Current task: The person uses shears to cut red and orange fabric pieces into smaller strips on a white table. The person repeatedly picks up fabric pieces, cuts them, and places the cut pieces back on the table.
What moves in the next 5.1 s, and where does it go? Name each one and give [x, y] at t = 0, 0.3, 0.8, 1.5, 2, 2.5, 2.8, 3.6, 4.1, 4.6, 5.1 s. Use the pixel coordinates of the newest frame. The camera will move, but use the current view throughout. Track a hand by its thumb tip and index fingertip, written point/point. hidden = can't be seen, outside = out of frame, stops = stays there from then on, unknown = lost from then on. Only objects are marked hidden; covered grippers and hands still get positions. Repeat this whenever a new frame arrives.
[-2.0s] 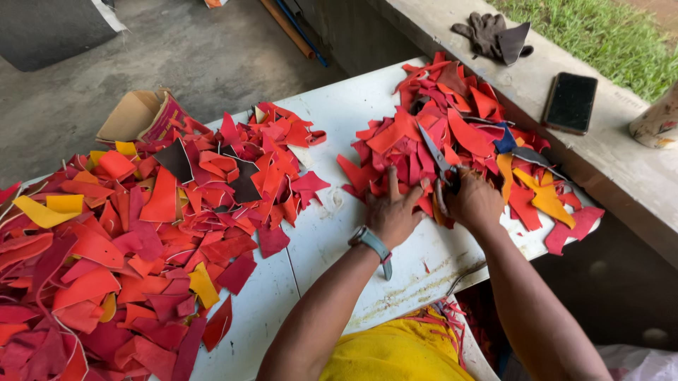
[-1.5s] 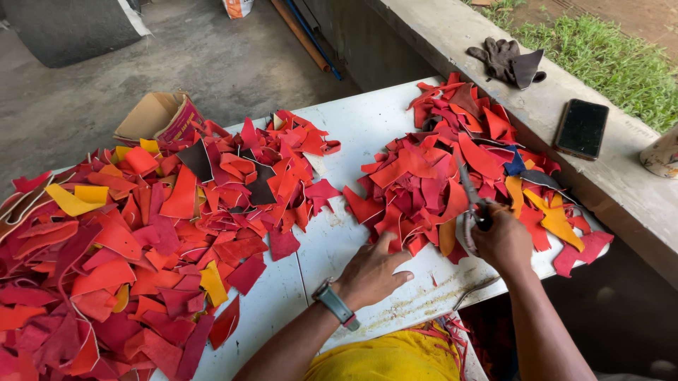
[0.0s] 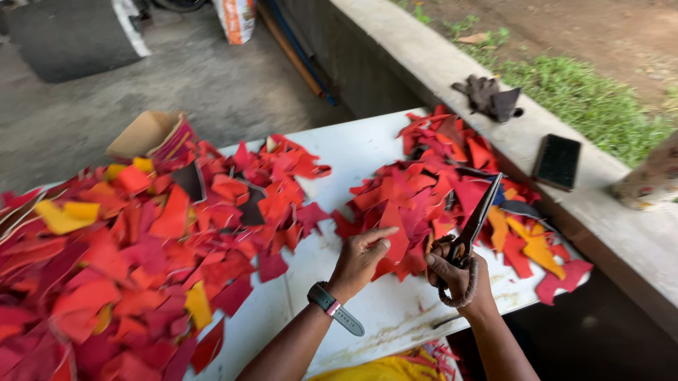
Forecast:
large metal shears: [466, 239] [411, 248] [383, 274] [370, 278] [371, 276] [380, 282] [378, 282] [398, 278] [402, 273] [367, 285] [372, 288]
long tapered red-orange fabric piece: [393, 229] [357, 236] [335, 209] [347, 211] [353, 230] [364, 253] [363, 256] [355, 283] [261, 286] [347, 277] [352, 284]
left hand: [388, 245]/[398, 230] [358, 265]/[353, 234] [337, 237]/[335, 207] [354, 238]/[349, 205] [359, 256]/[357, 223] [367, 260]/[365, 227] [366, 263]/[362, 223] [349, 282]/[346, 243] [256, 289]/[243, 256] [339, 268]/[337, 232] [344, 272]/[344, 235]
right hand: [428, 255]/[432, 265] [382, 265]/[387, 276] [368, 289]/[370, 296] [356, 296]/[358, 303] [357, 295]/[359, 306] [363, 298]/[364, 304] [362, 301]/[363, 309] [384, 294]/[384, 311] [389, 289]/[391, 306] [344, 305]/[345, 313] [355, 306]/[363, 317]

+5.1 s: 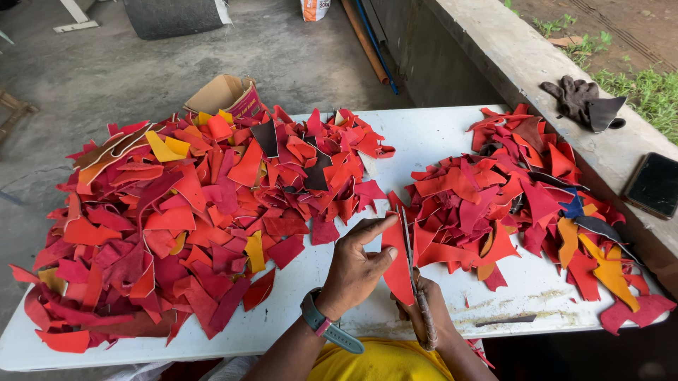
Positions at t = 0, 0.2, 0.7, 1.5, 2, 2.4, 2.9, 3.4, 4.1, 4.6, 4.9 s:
large metal shears: [413, 271] [414, 272] [426, 272] [446, 264] [495, 256] [505, 255] [548, 251] [519, 243] [535, 249] [425, 263] [424, 259]
long tapered red-orange fabric piece: [398, 262] [398, 263] [396, 265] [315, 261] [270, 259] stops
branching red-orange fabric piece: hidden hidden hidden hidden [436, 247] [457, 246] [470, 240] [436, 250] [458, 217] [382, 170] [397, 205]
left hand: [394, 249]/[396, 213] [394, 250]/[396, 214] [392, 255]/[397, 224] [247, 246]/[240, 216] [409, 256]/[410, 239] [442, 251]/[448, 245] [464, 243]/[458, 235] [402, 268]/[405, 253] [467, 215]/[466, 201] [381, 170]/[378, 162] [398, 209]/[386, 184]
right hand: [395, 287]/[401, 298] [396, 289]/[403, 301] [410, 285]/[410, 297] [427, 275]/[426, 290] [474, 261]/[469, 274] [486, 261]/[480, 276] [524, 253]/[513, 264] [489, 245]/[488, 262] [500, 246]/[494, 262] [418, 290]/[406, 291] [414, 275]/[400, 278]

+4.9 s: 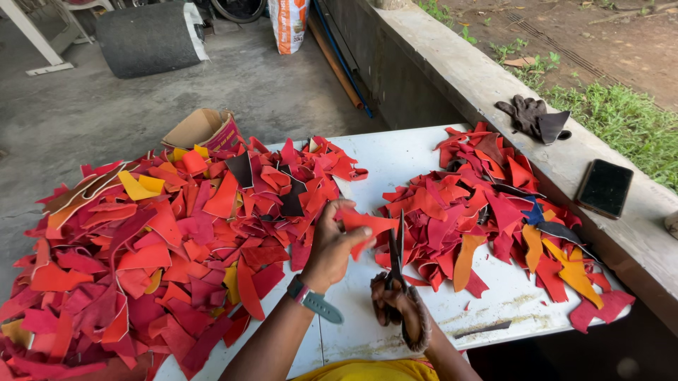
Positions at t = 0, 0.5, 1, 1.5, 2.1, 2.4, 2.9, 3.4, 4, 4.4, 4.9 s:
large metal shears: [396, 275] [406, 275] [427, 248] [396, 277] [428, 250] [425, 238] [391, 274] [394, 280] [396, 279] [397, 279] [405, 278]
branching red-orange fabric piece: [366, 225] [367, 227] [386, 244] [367, 217] [379, 243] [386, 266] [365, 217] [370, 226] [372, 232] [376, 245] [383, 255]
left hand: [367, 230]/[355, 206] [367, 226]/[362, 211] [391, 259]/[391, 231] [375, 226]/[372, 201] [383, 252]/[369, 222] [382, 276]/[381, 249] [370, 228]/[369, 206] [378, 238]/[378, 213] [381, 241]/[380, 212] [384, 253]/[384, 224] [390, 267]/[390, 236]
right hand: [388, 292]/[376, 297] [392, 286]/[396, 307] [397, 264]/[390, 274] [387, 303]/[380, 298] [398, 261]/[394, 270] [405, 250]/[405, 255] [385, 300]/[380, 292] [382, 295]/[382, 301] [384, 296]/[383, 303] [386, 294]/[383, 301] [390, 290]/[390, 304]

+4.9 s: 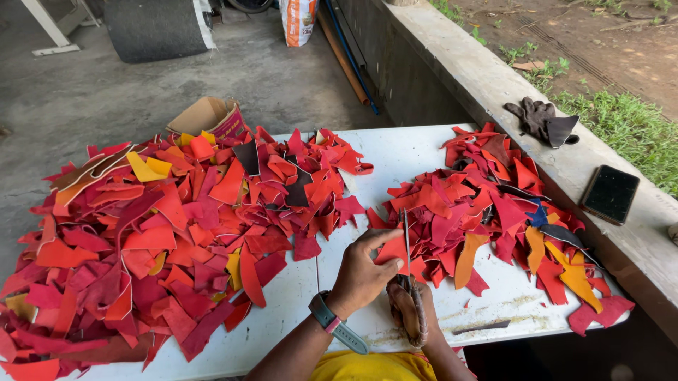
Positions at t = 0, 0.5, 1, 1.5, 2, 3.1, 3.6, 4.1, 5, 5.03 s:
large metal shears: [410, 275] [416, 272] [451, 267] [470, 260] [480, 251] [425, 275] [429, 269] [460, 262] [490, 252] [486, 251]
branching red-orange fabric piece: [392, 249] [353, 282] [294, 286] [239, 289] stops
notched red-orange fabric piece: hidden hidden [395, 275] [419, 266] [394, 232] [412, 249] [415, 249] [400, 236] [398, 261] [397, 258]
left hand: [397, 262]/[399, 231] [348, 284]/[351, 260] [248, 298]/[243, 276] [414, 270]/[411, 264] [389, 232]/[377, 195] [413, 253]/[414, 225] [416, 251]/[410, 223] [399, 239]/[390, 227] [394, 273]/[404, 249] [393, 271]/[402, 247]
right hand: [395, 286]/[394, 299] [401, 284]/[401, 299] [432, 274]/[430, 288] [455, 266]/[449, 277] [452, 259]/[446, 271] [406, 282]/[403, 283] [412, 275]/[410, 288] [427, 268]/[420, 262] [458, 259]/[453, 266] [456, 260]/[450, 268]

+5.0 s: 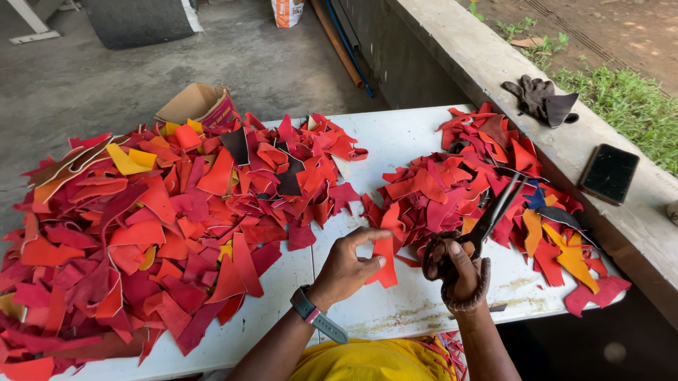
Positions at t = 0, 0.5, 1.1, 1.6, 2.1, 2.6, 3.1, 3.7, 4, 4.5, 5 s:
large metal shears: [476, 237] [432, 249] [394, 258] [389, 265] [392, 263] [389, 264] [392, 266] [393, 264] [392, 263] [395, 268] [403, 269]
notched red-orange fabric piece: [386, 247] [368, 229] [360, 211] [366, 207] [368, 208] [364, 211] [362, 195] [371, 201] [370, 200] [377, 214] [389, 226]
left hand: [382, 260]/[391, 235] [365, 240]/[365, 210] [361, 221]/[359, 195] [369, 219]/[369, 183] [369, 216]/[371, 191] [362, 210]/[361, 193] [366, 211]/[362, 189] [373, 214]/[372, 185] [371, 212]/[369, 184] [379, 230]/[377, 201] [388, 245]/[389, 214]
right hand: [446, 246]/[440, 255] [409, 259]/[408, 271] [386, 286]/[383, 289] [379, 287]/[376, 282] [380, 284]/[377, 285] [379, 285]/[373, 282] [380, 285]/[376, 279] [381, 281]/[382, 289] [379, 282]/[385, 295] [380, 281]/[384, 294] [385, 279]/[386, 291]

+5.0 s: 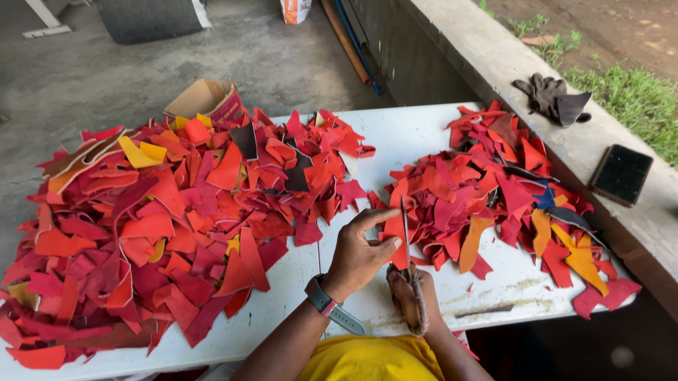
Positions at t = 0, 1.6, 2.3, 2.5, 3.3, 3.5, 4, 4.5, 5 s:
large metal shears: [409, 265] [474, 239] [478, 240] [481, 238] [469, 213] [468, 191] [488, 215] [507, 234] [462, 258]
notched red-orange fabric piece: [397, 222] [272, 164] stops
large curved red fabric piece: hidden hidden hidden hidden [411, 205] [418, 200] [385, 206] [374, 204] [386, 206]
left hand: [396, 240]/[397, 210] [365, 213]/[373, 204] [404, 252]/[400, 252] [414, 245]/[417, 246] [401, 171]/[404, 159] [396, 181]/[393, 159] [378, 172]/[370, 161] [394, 228]/[376, 224] [396, 230]/[375, 220]
right hand: [391, 275]/[392, 287] [455, 244]/[451, 258] [459, 243]/[455, 257] [461, 243]/[457, 257] [448, 217]/[443, 224] [450, 198]/[447, 212] [468, 222]/[466, 237] [475, 241]/[477, 258] [442, 270]/[447, 282]

